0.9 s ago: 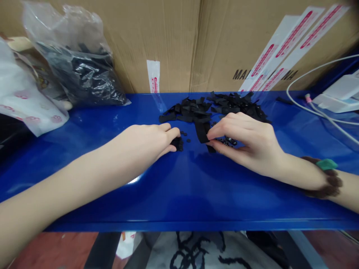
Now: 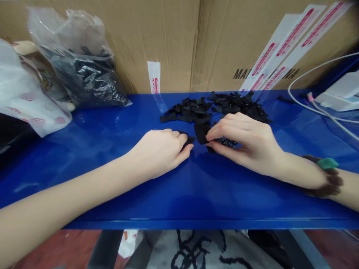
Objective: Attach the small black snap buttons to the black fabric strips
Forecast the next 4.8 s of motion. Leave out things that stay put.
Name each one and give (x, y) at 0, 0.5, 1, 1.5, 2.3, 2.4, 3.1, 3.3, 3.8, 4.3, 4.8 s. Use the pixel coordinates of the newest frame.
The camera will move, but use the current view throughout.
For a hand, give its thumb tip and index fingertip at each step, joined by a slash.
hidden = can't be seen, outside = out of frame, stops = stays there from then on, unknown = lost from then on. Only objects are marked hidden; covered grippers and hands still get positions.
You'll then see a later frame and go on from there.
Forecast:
black fabric strip: (201, 135) (200, 136) (200, 136) (200, 137) (199, 139) (199, 139) (199, 139) (198, 140) (198, 143) (193, 160) (196, 150)
left hand: (189, 145)/(178, 148) (185, 140)/(155, 146) (191, 146)/(167, 136) (182, 141)/(171, 140) (178, 139)/(178, 141) (179, 138)/(177, 142) (178, 137)/(182, 134) (180, 136)/(184, 134) (186, 131)/(188, 133) (200, 137)/(196, 138) (207, 142)/(198, 140)
right hand: (212, 144)/(208, 143) (212, 144)/(208, 146) (211, 145)/(207, 145) (211, 146)/(207, 146) (211, 147)/(207, 146) (210, 147)/(207, 147) (210, 148)/(206, 146) (210, 149)/(206, 147) (210, 151)/(206, 150) (213, 164)/(201, 165) (211, 152)/(205, 154)

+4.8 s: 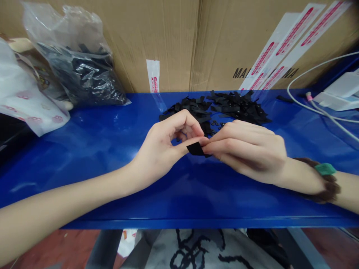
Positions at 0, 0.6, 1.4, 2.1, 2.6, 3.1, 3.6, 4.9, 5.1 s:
black fabric strip: (197, 149) (208, 133) (197, 143) (195, 138) (195, 137) (195, 141) (203, 148) (193, 152) (194, 152)
left hand: (208, 141)/(199, 140) (203, 142)/(199, 135) (201, 142)/(199, 138) (204, 141)/(201, 136) (205, 142)/(202, 136) (208, 146)/(203, 140) (203, 147)/(202, 145) (203, 143)/(201, 146) (198, 143)/(201, 146)
right hand: (212, 151)/(206, 153) (217, 138)/(214, 144) (211, 144)/(208, 148) (211, 143)/(208, 144) (211, 143)/(207, 142) (212, 146)/(207, 145) (210, 147)/(206, 148) (208, 146)/(200, 141) (209, 145)/(201, 142)

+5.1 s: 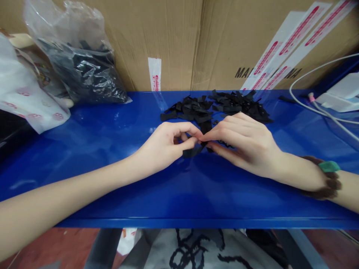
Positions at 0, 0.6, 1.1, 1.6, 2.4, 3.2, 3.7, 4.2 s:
black fabric strip: (195, 150) (197, 150) (194, 149) (193, 153) (192, 155) (192, 152) (192, 150) (193, 143)
left hand: (199, 141)/(202, 144) (194, 138)/(202, 143) (193, 139)/(199, 144) (190, 139)/(199, 146) (189, 145)/(196, 151) (189, 135)/(196, 140) (188, 134)/(184, 119) (187, 132)/(184, 117)
right hand: (210, 144)/(203, 140) (210, 145)/(206, 143) (210, 144)/(205, 144) (209, 148)/(201, 147) (203, 155)/(199, 153) (209, 150)/(198, 150) (210, 149)/(201, 147) (211, 146)/(202, 143)

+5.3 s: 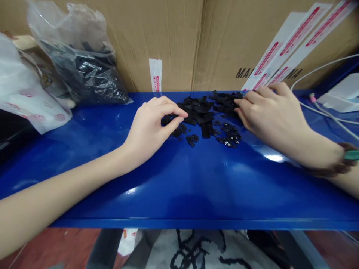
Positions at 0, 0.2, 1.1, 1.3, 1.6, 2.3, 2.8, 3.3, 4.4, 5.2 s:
black fabric strip: hidden hidden (191, 118) (190, 117) (189, 118) (193, 135) (193, 141) (196, 144) (193, 145) (191, 146)
small black snap button: hidden hidden hidden hidden hidden (207, 136) (207, 145) (205, 147) hidden hidden
left hand: (182, 119)/(186, 118) (183, 120)/(188, 116) (186, 126)/(192, 116) (184, 126)/(193, 111) (187, 128)/(193, 113) (196, 138)/(205, 139) (203, 146)/(204, 146) (204, 149)/(203, 147) (206, 151)/(199, 150) (206, 153)/(200, 154)
right hand: (238, 111)/(241, 110) (220, 128)/(223, 120) (219, 128)/(222, 131) (218, 129)/(221, 131) (217, 132)/(221, 133) (214, 138)/(213, 137) (212, 145)/(212, 144) (210, 148)/(211, 147) (210, 151)/(209, 147) (208, 156)/(211, 151)

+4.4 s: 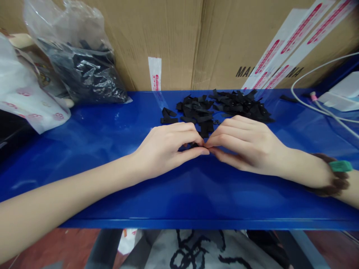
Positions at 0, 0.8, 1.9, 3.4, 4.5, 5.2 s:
black fabric strip: (194, 146) (191, 147) (193, 150) (202, 140) (200, 137) (202, 136)
left hand: (207, 152)/(200, 150) (206, 154)/(200, 154) (203, 154)/(199, 157) (198, 139)/(204, 137) (195, 141)/(205, 133) (199, 140)/(198, 141)

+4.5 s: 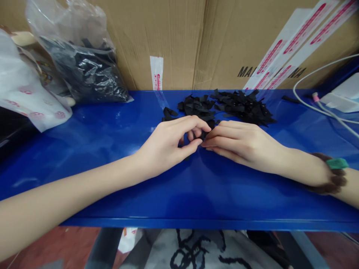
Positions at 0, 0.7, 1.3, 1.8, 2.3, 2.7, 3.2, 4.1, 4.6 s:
black fabric strip: (204, 136) (205, 136) (203, 132) (204, 137) (208, 132) (209, 131) (209, 125) (207, 126) (204, 130)
left hand: (198, 140)/(208, 132) (202, 139)/(201, 141) (199, 135)/(202, 134) (202, 139)/(197, 142) (205, 138)/(202, 144) (207, 141)/(203, 144) (207, 140)/(208, 140) (188, 133)/(183, 133) (185, 127)/(180, 128)
right hand: (212, 151)/(207, 147) (215, 150)/(207, 147) (215, 147)/(209, 146) (216, 151)/(206, 148) (214, 146)/(211, 146) (215, 141)/(215, 142) (221, 136)/(217, 136) (220, 133)/(219, 134) (219, 135)/(216, 136)

